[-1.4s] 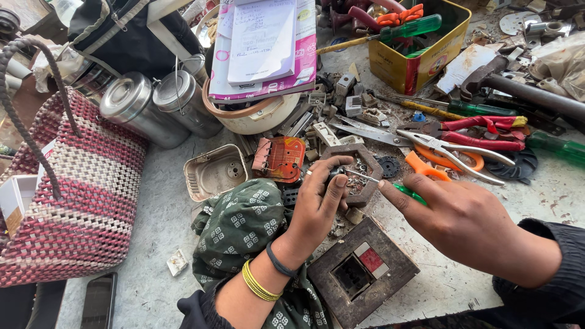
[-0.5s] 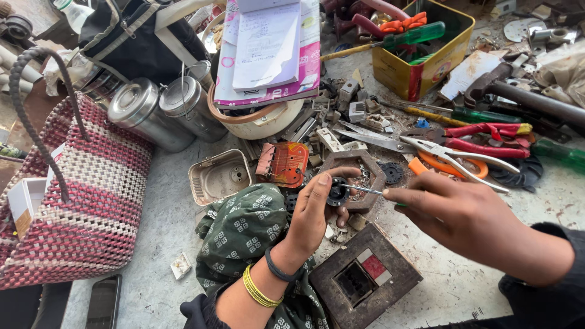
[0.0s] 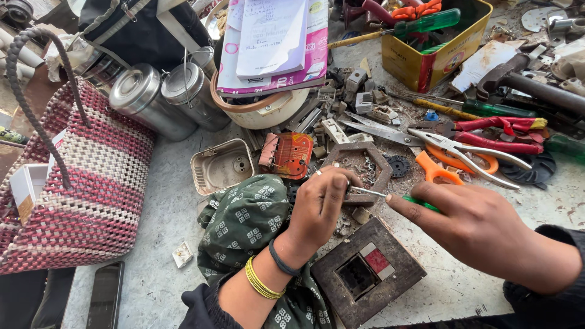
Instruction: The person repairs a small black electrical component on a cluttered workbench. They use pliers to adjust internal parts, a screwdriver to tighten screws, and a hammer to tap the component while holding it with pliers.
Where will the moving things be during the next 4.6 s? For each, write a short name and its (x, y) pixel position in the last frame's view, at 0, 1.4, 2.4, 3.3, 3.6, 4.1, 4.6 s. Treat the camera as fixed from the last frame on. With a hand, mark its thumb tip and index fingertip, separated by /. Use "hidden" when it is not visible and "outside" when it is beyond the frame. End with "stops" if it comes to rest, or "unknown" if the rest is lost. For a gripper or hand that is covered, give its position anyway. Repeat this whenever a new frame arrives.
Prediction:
small round black electrical component: (346, 186) (346, 190) (349, 178) (344, 184) (335, 184) (333, 176) (336, 181)
small green-handled screwdriver: (404, 199) (407, 195) (399, 184) (401, 193) (394, 198) (389, 191) (389, 198)
left hand: (347, 181)/(354, 184) (343, 177)/(354, 187) (343, 180)/(362, 171) (356, 191)/(358, 171) (337, 187)/(348, 178) (335, 176)/(349, 172) (355, 180)/(356, 184)
right hand: (430, 220)/(389, 196) (424, 215)/(385, 193) (423, 211)/(394, 180) (408, 214)/(387, 185) (400, 219)/(379, 190) (396, 215)/(380, 183) (396, 220)/(375, 186)

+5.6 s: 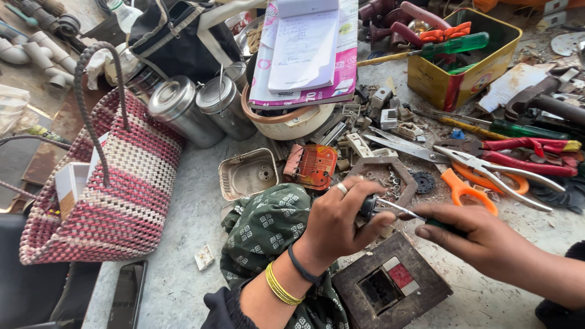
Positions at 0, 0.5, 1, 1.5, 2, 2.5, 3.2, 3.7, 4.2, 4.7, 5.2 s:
small round black electrical component: (368, 207) (364, 196) (367, 191) (360, 196) (358, 181) (365, 173) (367, 172) (362, 179) (357, 176) (381, 184) (378, 175)
small green-handled screwdriver: (422, 218) (419, 211) (457, 199) (439, 204) (437, 197) (441, 193) (441, 192) (440, 194) (441, 194) (440, 193) (443, 188)
left hand: (392, 215)/(375, 188) (352, 180)/(377, 191) (352, 188)/(369, 176) (336, 186)/(376, 194) (335, 167)/(373, 179) (352, 164)/(374, 165) (355, 163)/(379, 165) (347, 163)/(375, 164) (342, 160)/(371, 160) (375, 180)/(388, 164) (375, 187)/(381, 154)
right hand: (422, 235)/(410, 208) (417, 230)/(409, 203) (454, 211)/(445, 195) (440, 224)/(441, 203) (436, 214)/(436, 190) (436, 210)/(436, 185) (437, 209)/(438, 185) (437, 212)/(435, 188) (436, 213)/(434, 189) (441, 212)/(436, 188) (442, 206)/(440, 183)

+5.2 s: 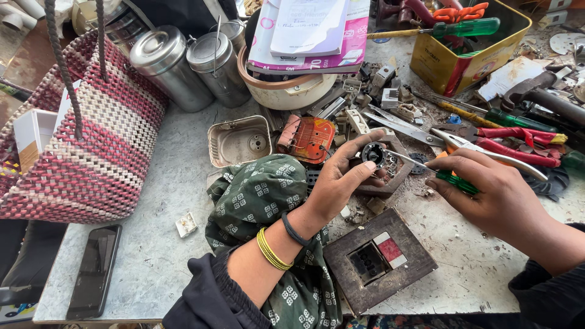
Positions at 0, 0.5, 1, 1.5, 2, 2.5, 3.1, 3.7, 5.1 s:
small round black electrical component: (373, 154) (373, 154) (372, 153) (367, 160) (372, 160) (375, 164) (367, 164) (378, 156) (445, 157)
small green-handled screwdriver: (434, 172) (434, 173) (430, 181) (431, 183) (445, 159) (460, 154) (445, 190) (448, 193) (448, 193)
left hand: (370, 165)/(378, 134) (374, 170)/(379, 133) (369, 167)/(378, 137) (376, 176)/(378, 143) (385, 180)/(382, 142) (383, 183)/(379, 150) (377, 180)/(364, 150) (368, 163)/(371, 148) (348, 181)/(336, 159)
right hand: (432, 189)/(432, 167) (430, 191)/(428, 168) (427, 202)/(420, 177) (428, 203)/(420, 177) (437, 179)/(439, 156) (457, 168)/(458, 150) (435, 205)/(431, 180) (448, 168)/(444, 151) (436, 175)/(434, 143)

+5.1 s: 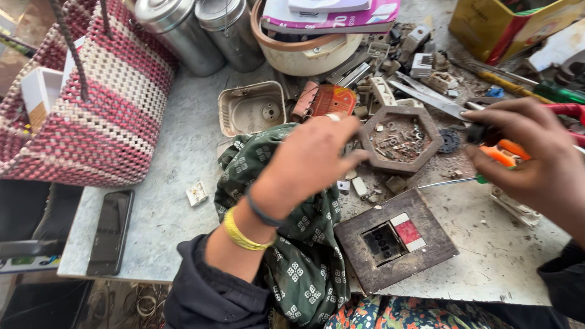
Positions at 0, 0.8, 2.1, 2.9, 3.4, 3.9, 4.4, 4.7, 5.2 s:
small round black electrical component: (481, 134) outside hidden (509, 101) (475, 112) (484, 119) (467, 134) (456, 139) (451, 143)
red-handled pliers: (562, 114) (562, 114) (565, 83) (400, 123) (403, 133) (404, 130) (394, 129) (395, 130) (388, 134)
left hand: (367, 156)/(356, 131) (345, 133)/(330, 133) (396, 165)/(393, 121) (385, 157)/(382, 134) (383, 161)/(387, 140) (382, 157)/(385, 138) (365, 143)/(375, 124) (364, 146)/(380, 124) (374, 157)/(360, 136)
right hand: (467, 154)/(470, 117) outside (543, 89)/(570, 59) (490, 120)/(499, 80) (472, 125)/(468, 90) (470, 136)/(470, 102) (454, 153)/(450, 119) (456, 160)/(442, 125) (453, 164)/(432, 127)

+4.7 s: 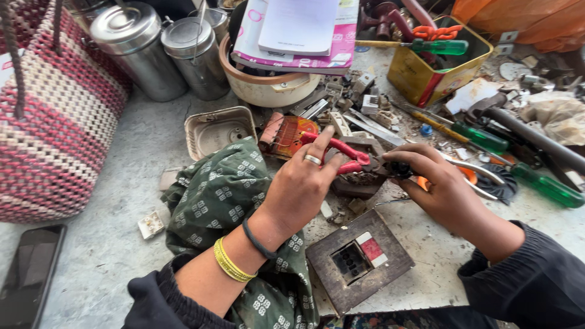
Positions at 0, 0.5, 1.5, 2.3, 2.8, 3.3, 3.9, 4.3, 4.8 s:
small round black electrical component: (399, 168) (395, 172) (411, 161) (398, 174) (385, 156) (357, 138) (359, 143) stops
red-handled pliers: (352, 160) (346, 163) (357, 173) (355, 180) (346, 171) (322, 156) (325, 160) stops
claw hammer: (534, 137) (534, 137) (534, 137) (534, 137) (534, 137) (514, 126) (481, 123) (444, 138) (438, 140)
left hand: (324, 174)/(338, 154) (333, 184)/(320, 165) (346, 196)/(335, 173) (350, 207)/(341, 172) (341, 196)/(333, 143) (309, 178)/(309, 137) (310, 179)/(318, 147) (309, 178)/(318, 148) (306, 175)/(318, 147)
right hand: (399, 185)/(387, 156) (398, 189)/(380, 157) (411, 178)/(398, 148) (401, 191)/(383, 159) (395, 193)/(396, 134) (503, 129)/(515, 111) (462, 135)/(466, 109) (440, 163)/(438, 133) (442, 156)/(438, 135)

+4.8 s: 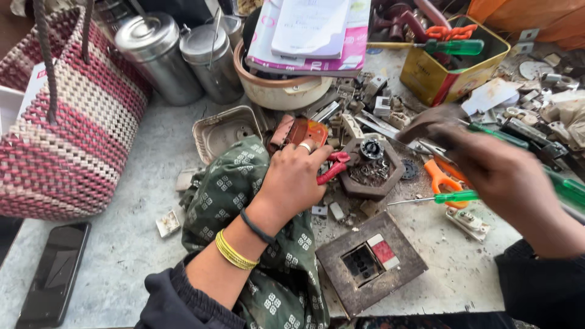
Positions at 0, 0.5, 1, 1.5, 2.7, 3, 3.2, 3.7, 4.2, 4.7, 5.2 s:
claw hammer: (452, 142) (478, 130) (430, 163) (459, 137) (472, 110) (435, 126) (420, 150) (438, 148) (475, 121) (428, 150) (440, 139)
right hand: (457, 158)/(453, 136) (466, 150)/(468, 129) (436, 171)/(422, 145) (447, 150)/(443, 127) (458, 132)/(457, 111) (422, 145)/(419, 118) (409, 159)/(402, 142) (416, 163)/(409, 135) (460, 143)/(457, 125) (431, 158)/(427, 140) (437, 153)/(430, 135)

